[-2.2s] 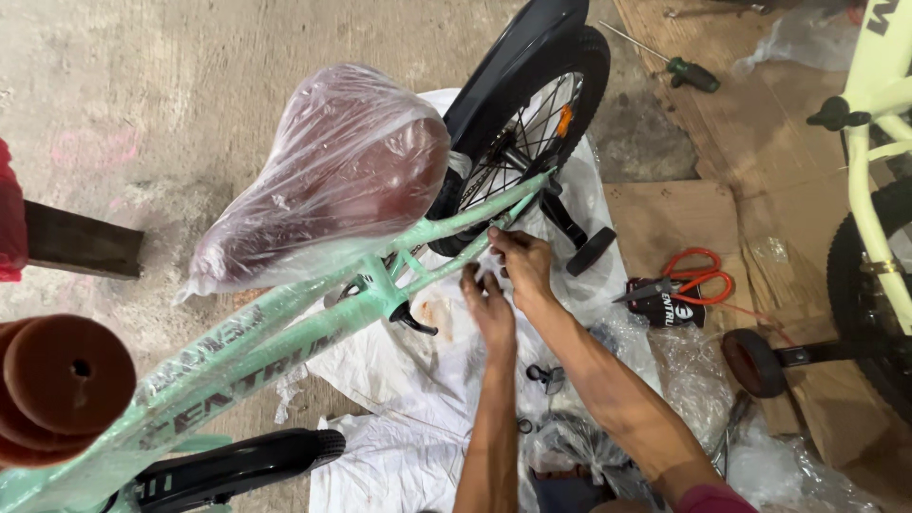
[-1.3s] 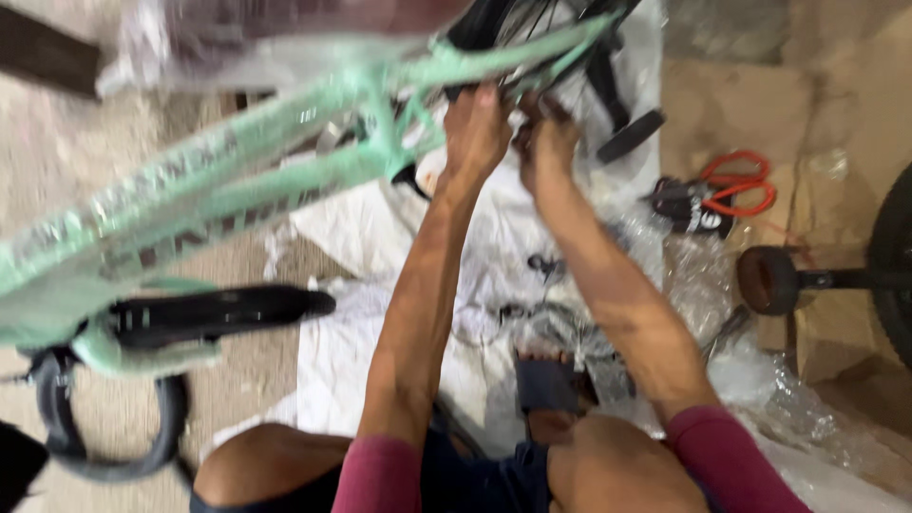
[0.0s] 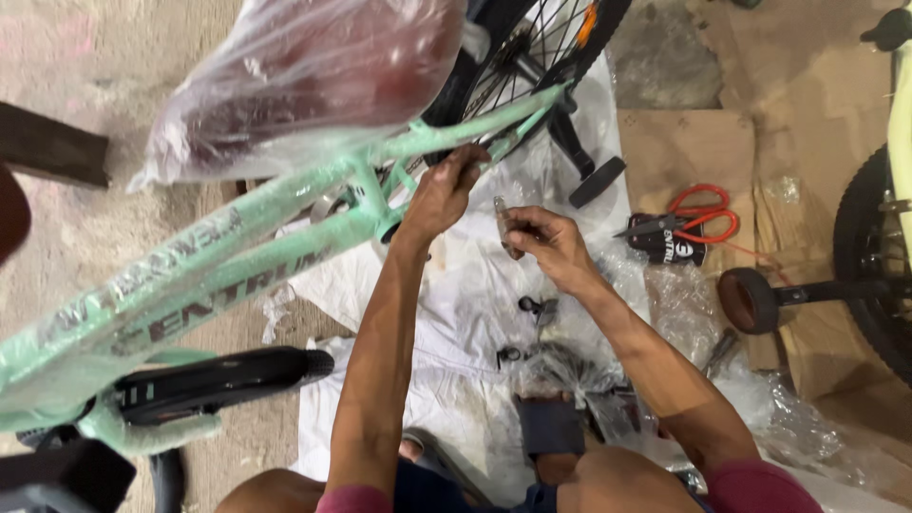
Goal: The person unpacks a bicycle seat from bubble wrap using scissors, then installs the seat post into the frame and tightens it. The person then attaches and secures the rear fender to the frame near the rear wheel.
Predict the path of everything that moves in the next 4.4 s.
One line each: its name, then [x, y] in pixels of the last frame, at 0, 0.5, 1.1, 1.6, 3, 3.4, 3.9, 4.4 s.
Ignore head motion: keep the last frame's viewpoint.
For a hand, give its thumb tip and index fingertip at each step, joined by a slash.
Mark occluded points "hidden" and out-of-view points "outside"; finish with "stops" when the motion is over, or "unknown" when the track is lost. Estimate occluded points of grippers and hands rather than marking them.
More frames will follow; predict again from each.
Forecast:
thin roll of clear tape: [506, 231] [508, 207] [520, 211] [519, 206] [490, 201] [493, 207] [495, 160] [487, 153]
left hand: [474, 170]/[481, 152] [468, 160]/[473, 148] [464, 155]/[473, 150] [476, 152]/[480, 147] [482, 171]/[471, 166] [477, 174]/[470, 157] [480, 160]/[476, 138] [482, 157]/[466, 131]
right hand: [507, 235]/[502, 217] [498, 202]/[490, 172] [502, 195]/[492, 171] [503, 192]/[492, 171] [496, 170]/[486, 163] [494, 174]/[482, 155] [499, 152]/[506, 137] [496, 138]/[513, 129]

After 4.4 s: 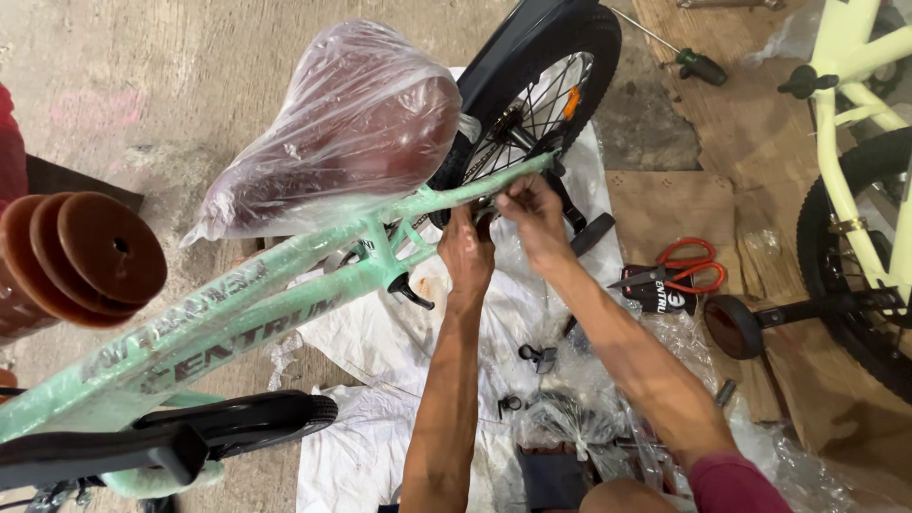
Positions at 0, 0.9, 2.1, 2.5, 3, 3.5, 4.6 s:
thin roll of clear tape: [487, 212] [515, 264] [501, 375] [463, 297] [442, 299] [448, 294] [417, 305]
left hand: [483, 216]/[469, 193] [501, 249]/[499, 244] [478, 239]/[477, 216] [416, 295]/[409, 270] [414, 296]/[398, 266] [409, 284]/[392, 253] [413, 279]/[409, 274]
right hand: [495, 199]/[511, 191] [532, 255]/[537, 248] [493, 356]/[488, 357] [452, 289]/[448, 279] [417, 267]/[405, 262] [419, 261]/[410, 260] [434, 282]/[430, 274]

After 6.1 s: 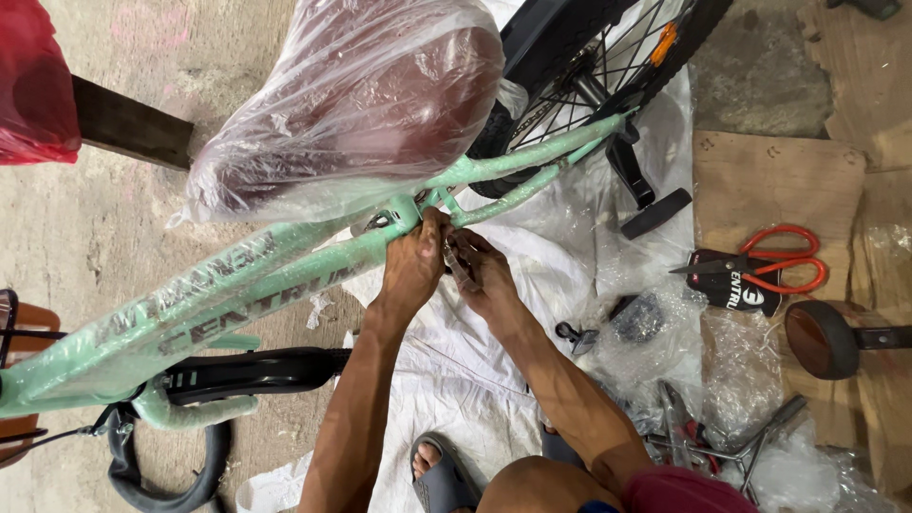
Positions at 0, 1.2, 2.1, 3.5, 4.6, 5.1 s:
thin roll of clear tape: [457, 262] [450, 243] [462, 260] [474, 254] [400, 236] [390, 238]
left hand: [441, 225]/[440, 218] [439, 240]/[430, 225] [446, 232]/[432, 191] [450, 228]/[437, 181] [421, 230]/[410, 233] [413, 221]/[409, 219]
right hand: [463, 234]/[458, 225] [470, 247]/[443, 211] [465, 240]/[462, 219] [465, 246]/[468, 241] [408, 230]/[406, 218] [454, 244]/[429, 232]

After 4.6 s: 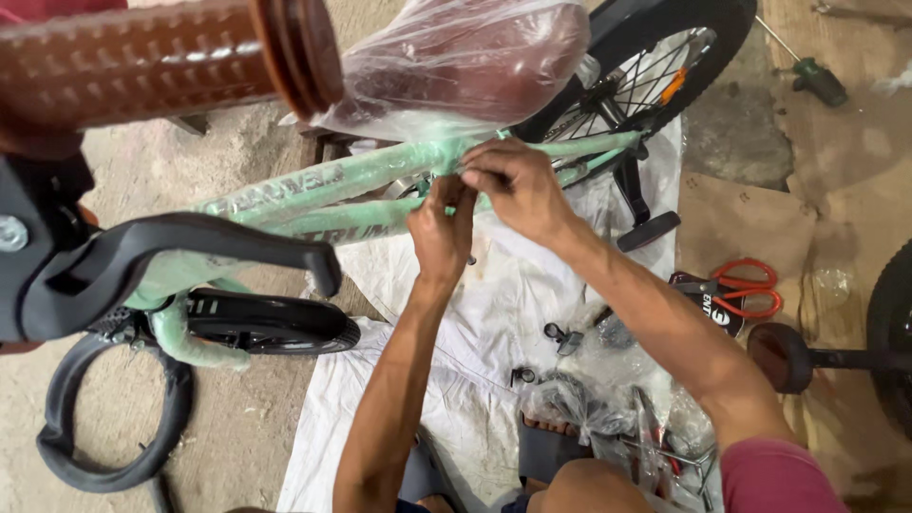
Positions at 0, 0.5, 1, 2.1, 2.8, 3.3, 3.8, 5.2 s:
mint green children's bicycle: [363, 188] [363, 188] [363, 188] [363, 188] [316, 239] [337, 208] [69, 254] outside
thin roll of clear tape: [460, 182] [443, 189] hidden hidden hidden hidden hidden hidden
left hand: [472, 186]/[463, 186] [469, 175]/[464, 174] [469, 192]/[465, 189] [453, 191]/[455, 179] [447, 172]/[459, 158] [407, 220]/[432, 212] outside unknown
right hand: [469, 178]/[468, 168] [481, 219]/[461, 204] [453, 239]/[442, 213] [469, 215]/[476, 209] [709, 202]/[739, 166] outside [481, 45]/[509, 49] outside

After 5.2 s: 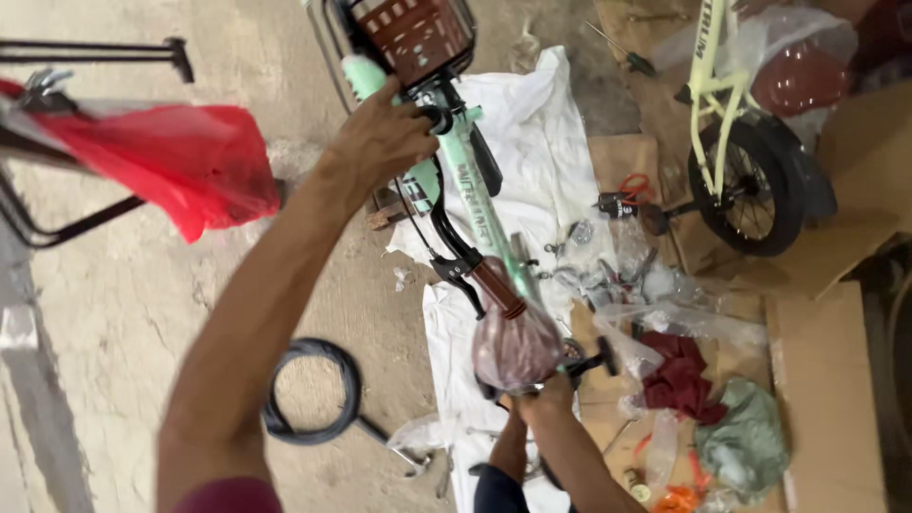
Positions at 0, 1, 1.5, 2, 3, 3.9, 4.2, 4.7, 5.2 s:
mint green children's bicycle: [477, 214] [504, 216] [454, 242] stops
strip of bubble wrap: [419, 432] [419, 432] [419, 432] [434, 421] [590, 231] [537, 174] [535, 179] [534, 176] [531, 164]
left hand: [408, 155]/[418, 152] [465, 260]/[501, 247] outside/[358, 512] [462, 388]/[453, 381] [578, 223]/[576, 217] [525, 183]/[522, 181] [509, 188]/[506, 186] [514, 182]/[520, 177] [523, 196]/[530, 172]
right hand: [554, 357]/[541, 342] [522, 352]/[514, 363] [572, 305]/[551, 292] [507, 338]/[486, 330] [601, 227]/[590, 199] [548, 156]/[537, 152] [544, 161]/[549, 158] [539, 180]/[538, 160] [535, 164]/[534, 149]

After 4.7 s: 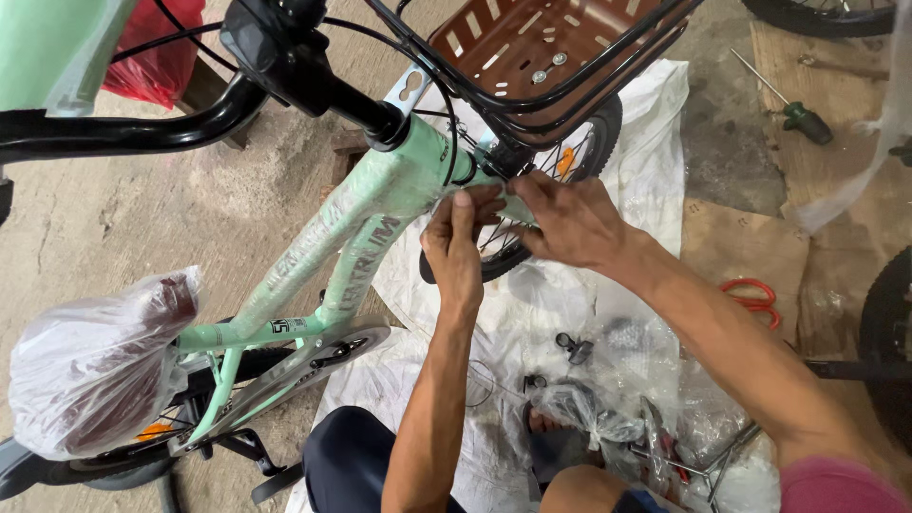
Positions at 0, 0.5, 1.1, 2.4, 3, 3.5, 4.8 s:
strip of bubble wrap: [506, 204] [507, 183] [514, 194] [540, 191] [530, 200] [492, 209] [491, 212]
left hand: [468, 201]/[485, 199] [481, 234]/[503, 196] [473, 232]/[502, 197] [499, 213]/[506, 193] [495, 210]/[502, 192] [507, 226]/[497, 213] [512, 217]/[509, 218]
right hand: [517, 219]/[524, 184] [518, 192]/[525, 169] [535, 193]/[545, 177] [558, 178]/[556, 159] [565, 197]/[569, 190] [509, 261]/[508, 240] [493, 228]/[510, 205]

